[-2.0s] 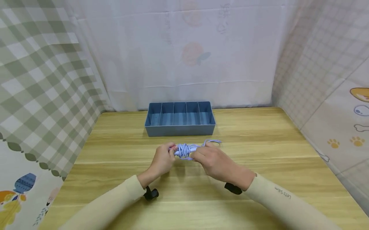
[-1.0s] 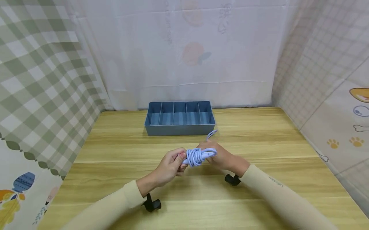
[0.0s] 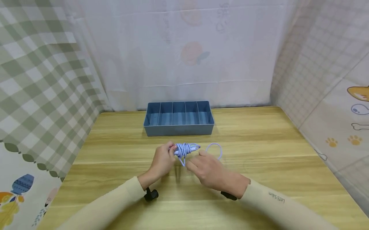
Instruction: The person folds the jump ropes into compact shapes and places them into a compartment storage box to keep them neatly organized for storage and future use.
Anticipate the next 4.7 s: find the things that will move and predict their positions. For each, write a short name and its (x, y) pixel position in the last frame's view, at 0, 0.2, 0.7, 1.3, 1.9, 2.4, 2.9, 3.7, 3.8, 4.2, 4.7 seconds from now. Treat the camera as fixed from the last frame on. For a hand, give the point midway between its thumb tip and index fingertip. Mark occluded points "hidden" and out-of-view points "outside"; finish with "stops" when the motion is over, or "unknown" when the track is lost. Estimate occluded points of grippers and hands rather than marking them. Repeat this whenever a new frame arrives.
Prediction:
light purple jump rope: (183, 150) (185, 156) (197, 173) (192, 149) (183, 143) (186, 158) (194, 172) (190, 148) (189, 147) (184, 141) (183, 143)
left hand: (180, 150) (183, 156) (193, 170) (187, 152) (177, 145) (185, 157) (190, 168) (186, 151) (184, 150) (180, 145) (178, 147)
right hand: (193, 168) (194, 164) (201, 156) (203, 150) (196, 164) (199, 165) (200, 164) (200, 145) (200, 148) (195, 153) (192, 158)

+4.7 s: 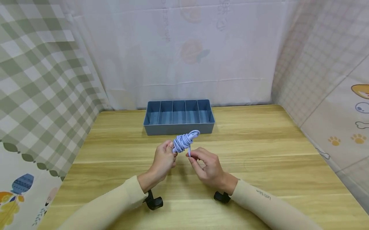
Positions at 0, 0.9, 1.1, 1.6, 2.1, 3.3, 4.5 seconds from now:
light purple jump rope: (183, 142) (184, 145) (184, 145) (185, 147) stops
left hand: (178, 146) (179, 150) (179, 150) (180, 151) (179, 154) stops
right hand: (191, 157) (198, 146) (198, 146) (201, 141) (201, 146) (204, 146) (204, 143)

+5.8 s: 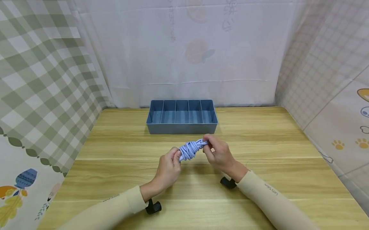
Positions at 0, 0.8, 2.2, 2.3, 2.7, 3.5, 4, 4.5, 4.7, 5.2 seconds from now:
light purple jump rope: (190, 150) (188, 151) (185, 150) (184, 149) (184, 148) (181, 148) stops
left hand: (184, 157) (184, 158) (179, 154) (179, 153) (179, 153) (176, 151) stops
right hand: (208, 143) (203, 145) (198, 146) (196, 147) (192, 151) (192, 150) (196, 145) (200, 143) (203, 142) (210, 139)

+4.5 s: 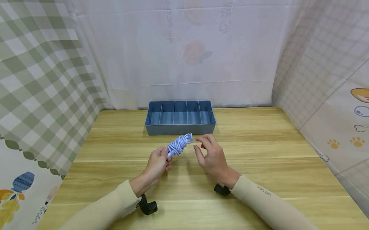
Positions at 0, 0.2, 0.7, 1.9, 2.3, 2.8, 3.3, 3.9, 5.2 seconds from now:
light purple jump rope: (178, 146) (179, 145) (179, 146) (176, 139) (175, 137) (172, 132) (172, 126) (167, 115) (162, 106)
left hand: (172, 151) (173, 151) (174, 152) (171, 146) (170, 145) (168, 140) (169, 136) (168, 125) (164, 112)
right hand: (199, 143) (202, 142) (208, 139) (217, 122) stops

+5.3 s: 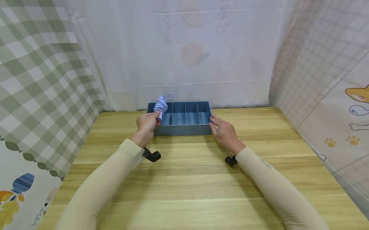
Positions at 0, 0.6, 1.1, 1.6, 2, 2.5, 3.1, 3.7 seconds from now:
light purple jump rope: (161, 107) (163, 110) (165, 111) (164, 112) (165, 112) (165, 116) (166, 119) (166, 119)
left hand: (162, 112) (165, 115) (166, 117) (164, 117) (164, 120) (165, 121) (163, 116) (159, 117)

